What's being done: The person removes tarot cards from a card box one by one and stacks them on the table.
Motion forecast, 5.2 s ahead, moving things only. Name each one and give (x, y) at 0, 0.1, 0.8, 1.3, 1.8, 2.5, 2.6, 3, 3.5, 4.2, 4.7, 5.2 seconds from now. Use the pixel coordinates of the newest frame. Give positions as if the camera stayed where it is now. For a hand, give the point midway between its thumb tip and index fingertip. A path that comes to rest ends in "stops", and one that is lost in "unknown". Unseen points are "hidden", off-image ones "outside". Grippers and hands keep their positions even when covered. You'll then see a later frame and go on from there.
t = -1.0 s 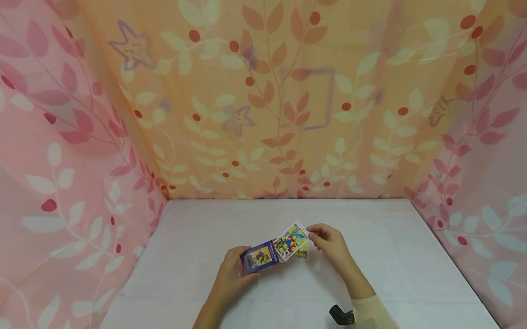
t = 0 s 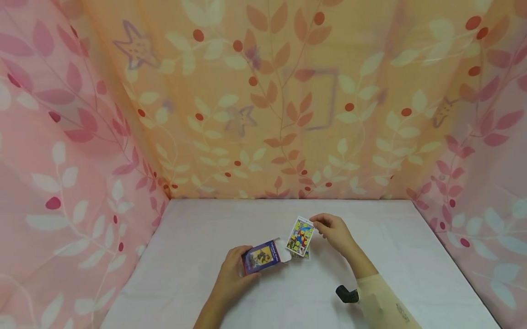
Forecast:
right hand: (312, 223) (312, 222) (312, 224) (309, 226) (307, 226) (306, 228) (306, 228) (306, 229) (306, 229) (305, 230) (307, 231) (307, 238)

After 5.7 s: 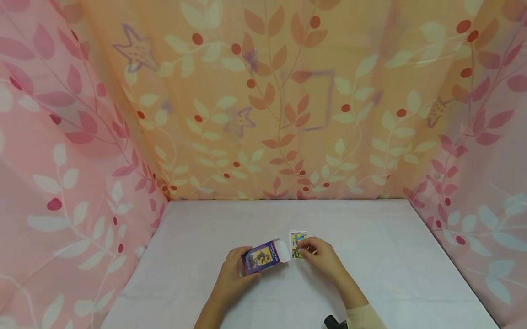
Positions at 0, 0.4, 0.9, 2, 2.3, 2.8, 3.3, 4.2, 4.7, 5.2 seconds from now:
right hand: (299, 251) (295, 254) (285, 256) (279, 259) (279, 259) (278, 259) (279, 259) (283, 258) (287, 254) (293, 248)

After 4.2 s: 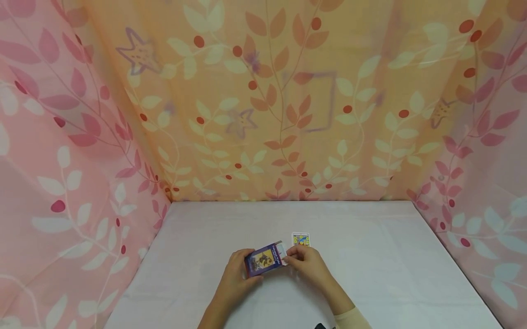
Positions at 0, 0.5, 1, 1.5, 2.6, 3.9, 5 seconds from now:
white tarot card with red and yellow figure: (282, 253) (283, 252) (285, 249) (287, 248) (294, 244) (303, 243) (304, 242)
right hand: (285, 260) (289, 256) (295, 250) (299, 246) (311, 238) (317, 234) (309, 226)

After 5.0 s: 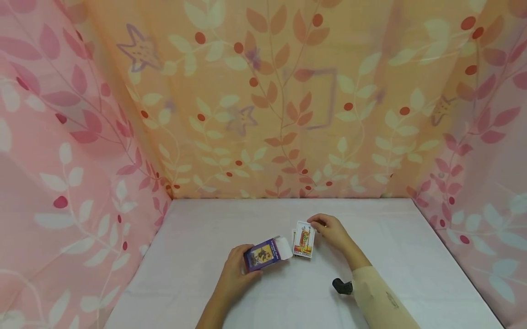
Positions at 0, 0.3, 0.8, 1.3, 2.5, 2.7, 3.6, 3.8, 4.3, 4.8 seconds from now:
right hand: (310, 224) (307, 225) (306, 227) (305, 226) (305, 228) (305, 228) (307, 230) (307, 233) (304, 240) (300, 241)

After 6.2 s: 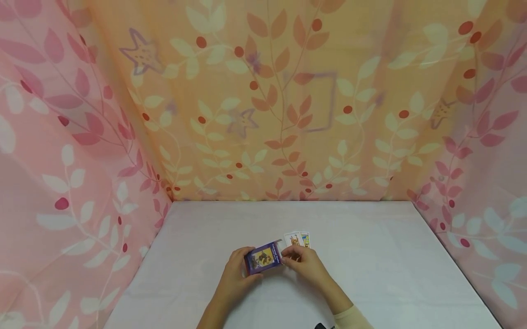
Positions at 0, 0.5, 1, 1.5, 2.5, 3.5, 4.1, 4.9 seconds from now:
white card with printed text: hidden hidden (280, 251) (281, 251) (283, 250) (287, 246) (292, 243) (306, 240)
right hand: (281, 260) (281, 261) (281, 261) (283, 259) (289, 254) (298, 244) (306, 239) (322, 232)

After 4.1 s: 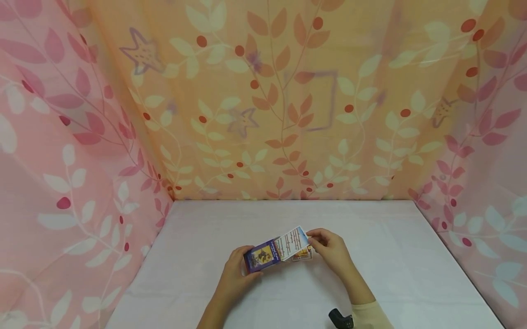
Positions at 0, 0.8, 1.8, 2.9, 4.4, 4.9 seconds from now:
white card with printed text: (293, 242) (307, 240) (305, 241) stops
right hand: (307, 239) (322, 231) (316, 228) (307, 227) stops

